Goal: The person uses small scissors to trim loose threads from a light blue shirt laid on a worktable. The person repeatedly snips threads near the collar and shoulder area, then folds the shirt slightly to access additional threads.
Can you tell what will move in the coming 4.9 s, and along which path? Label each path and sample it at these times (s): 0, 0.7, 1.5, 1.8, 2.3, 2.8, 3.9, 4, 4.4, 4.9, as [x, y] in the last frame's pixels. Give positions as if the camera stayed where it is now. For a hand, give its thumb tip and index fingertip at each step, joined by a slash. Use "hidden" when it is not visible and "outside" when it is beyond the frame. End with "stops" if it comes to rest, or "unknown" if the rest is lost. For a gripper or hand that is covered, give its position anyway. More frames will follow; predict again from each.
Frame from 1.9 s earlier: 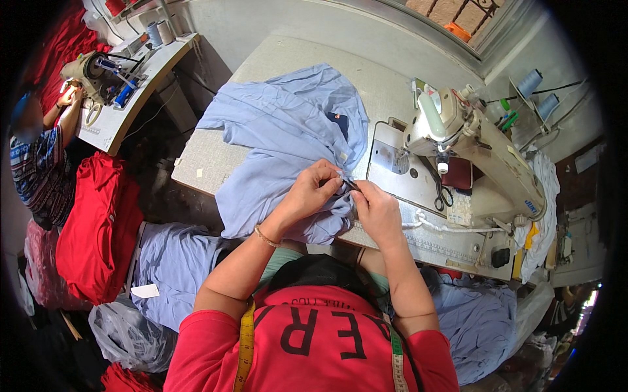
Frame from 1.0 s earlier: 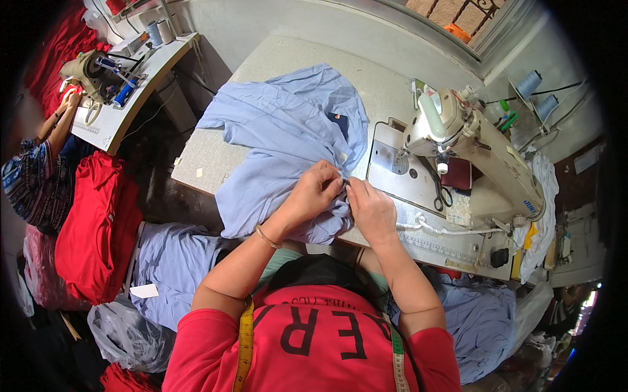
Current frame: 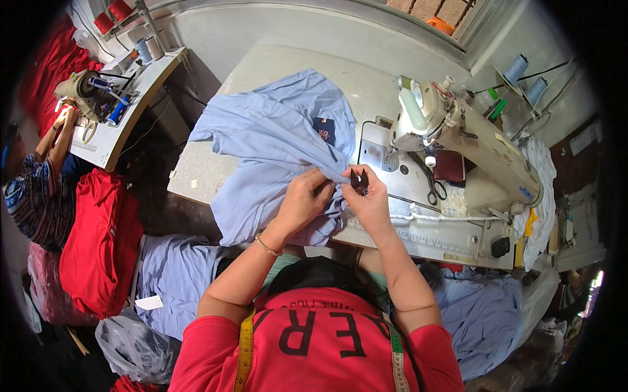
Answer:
small thread snips: [360, 183] [346, 201] [349, 178] [346, 181] stops
left hand: [331, 191]/[333, 177] [319, 188]/[323, 173] [318, 186]/[327, 175] [323, 176]/[326, 174] [329, 180]/[330, 174] stops
right hand: [341, 187]/[344, 175] [333, 210]/[332, 187] [352, 184]/[354, 178] [348, 187]/[351, 181] [348, 188]/[351, 182] [348, 189]/[351, 182] [340, 190]/[348, 186] stops

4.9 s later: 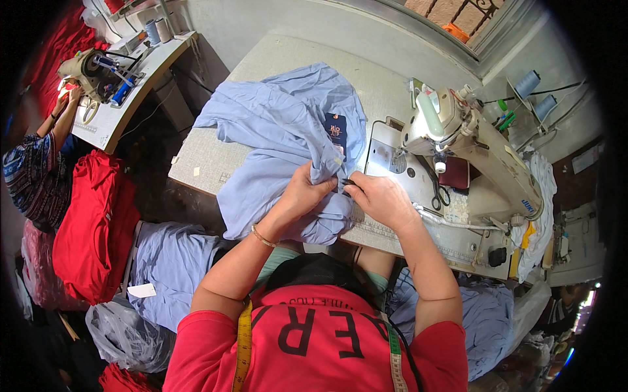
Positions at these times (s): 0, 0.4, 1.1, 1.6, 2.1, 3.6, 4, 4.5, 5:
small thread snips: [352, 183] [352, 183] [349, 185] [347, 186] [353, 185] [380, 176] [358, 184] stops
right hand: [349, 189]/[356, 184] [349, 189]/[359, 187] [346, 190]/[356, 188] [345, 191]/[354, 191] [347, 190]/[358, 187] [368, 177]/[373, 175] [353, 188]/[358, 182] stops

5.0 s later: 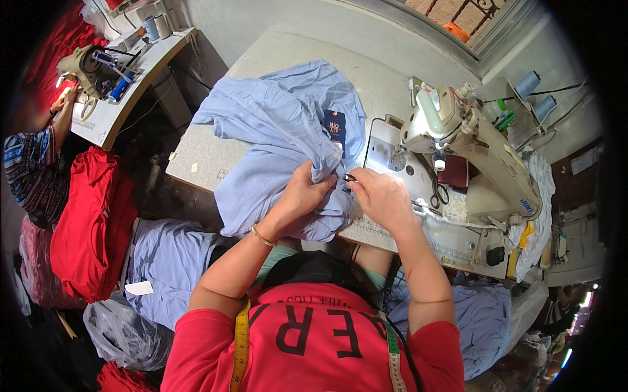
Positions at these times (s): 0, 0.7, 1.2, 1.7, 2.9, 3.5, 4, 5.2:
small thread snips: [352, 179] [357, 180] [356, 182] [347, 182] [367, 192] stops
right hand: [351, 185]/[357, 179] [349, 186]/[351, 178] [348, 186]/[352, 179] [344, 187]/[353, 186] [350, 170]/[345, 159] [357, 170]/[346, 163] [355, 174]/[342, 167] [363, 181]/[358, 180]

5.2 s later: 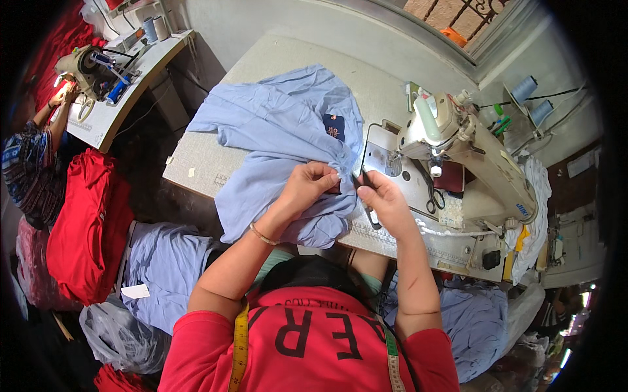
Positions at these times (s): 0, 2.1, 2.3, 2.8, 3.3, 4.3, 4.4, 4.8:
small thread snips: [369, 199] [348, 186] stops
right hand: [360, 187]/[355, 186] [346, 191]/[352, 189] stops

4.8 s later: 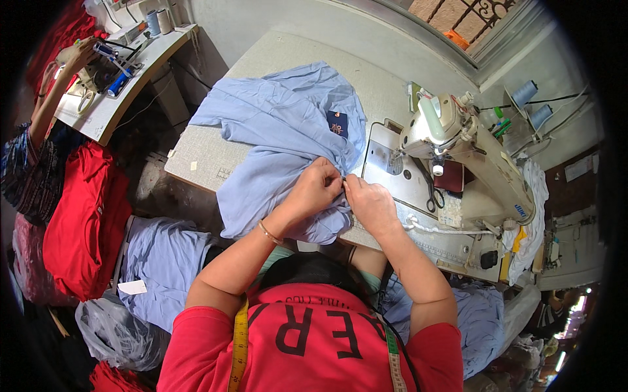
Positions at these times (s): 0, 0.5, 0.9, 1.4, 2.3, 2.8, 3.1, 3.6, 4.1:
small thread snips: [348, 182] [347, 181] [352, 183] [367, 187] [397, 180] [414, 193] stops
left hand: [340, 182]/[336, 181] [339, 180]/[333, 178] [338, 179]/[334, 178] [338, 178]/[335, 181] [346, 183]/[343, 181] [336, 184]/[336, 180] [333, 178]/[338, 169] [326, 160]/[331, 154] [354, 202]/[349, 174]
right hand: [346, 187]/[353, 186] [346, 188]/[353, 187] [346, 186]/[353, 183] [356, 189]/[360, 186] [380, 178]/[388, 165] [420, 182]/[421, 178] [454, 198]/[453, 194] [345, 171]/[340, 145] [359, 179]/[361, 150]

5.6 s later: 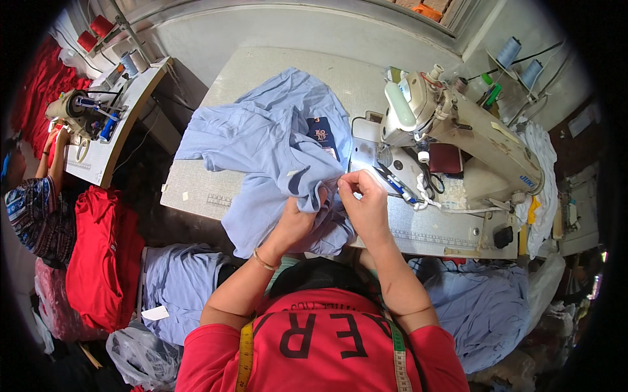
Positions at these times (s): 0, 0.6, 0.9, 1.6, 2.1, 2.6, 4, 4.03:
left hand: [323, 193]/[325, 193] [314, 190]/[313, 179] [318, 195]/[315, 178] [317, 196]/[316, 182] [316, 210]/[322, 188] [318, 214]/[325, 198] [321, 197]/[326, 195] [321, 198]/[326, 196]
right hand: [342, 184]/[345, 183] [383, 186]/[384, 184] [344, 185]/[346, 179] [371, 174]/[373, 175] [335, 188]/[336, 182] [331, 185]/[335, 184] [335, 190]/[337, 186] [336, 190]/[337, 186]

